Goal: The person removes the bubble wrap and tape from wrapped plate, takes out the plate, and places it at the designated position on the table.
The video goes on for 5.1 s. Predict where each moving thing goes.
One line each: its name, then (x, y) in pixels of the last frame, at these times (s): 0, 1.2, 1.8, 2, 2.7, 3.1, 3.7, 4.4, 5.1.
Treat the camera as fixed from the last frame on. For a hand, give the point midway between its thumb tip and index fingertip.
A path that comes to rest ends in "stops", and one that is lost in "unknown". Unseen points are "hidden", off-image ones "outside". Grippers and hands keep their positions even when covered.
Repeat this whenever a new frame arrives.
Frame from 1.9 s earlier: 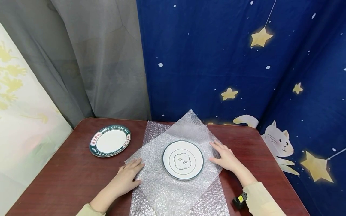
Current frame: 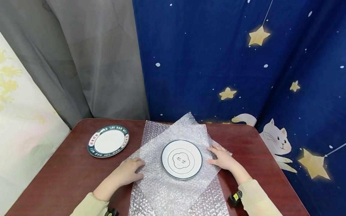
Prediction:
white plate with dark rim and flower-outline motif: (181, 160) (181, 160) (181, 160) (181, 160) (181, 159) (182, 160) (181, 159) (180, 158) (176, 153)
left hand: (141, 170) (150, 151) (156, 155) (159, 157) (160, 159) (161, 158) (160, 159) (158, 158) (154, 154)

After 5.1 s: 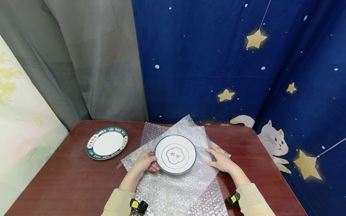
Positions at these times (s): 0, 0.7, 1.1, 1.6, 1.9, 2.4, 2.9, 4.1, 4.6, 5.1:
white plate with dark rim and flower-outline motif: (175, 155) (169, 150) (165, 147) (159, 144) (156, 142) (149, 140) (142, 137) (125, 135) (118, 135) (112, 137)
left hand: (154, 156) (147, 152) (143, 150) (138, 148) (133, 146) (126, 145) (120, 144) (104, 146) (98, 147) (93, 150)

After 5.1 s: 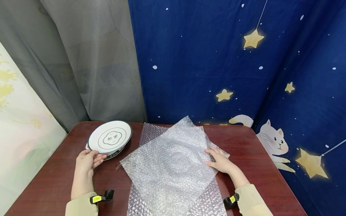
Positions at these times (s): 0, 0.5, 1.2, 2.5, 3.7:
white plate with dark rim and flower-outline motif: (110, 137) (105, 140) (104, 143) stops
left hand: (91, 151) (87, 154) (85, 156) (89, 157) (90, 159)

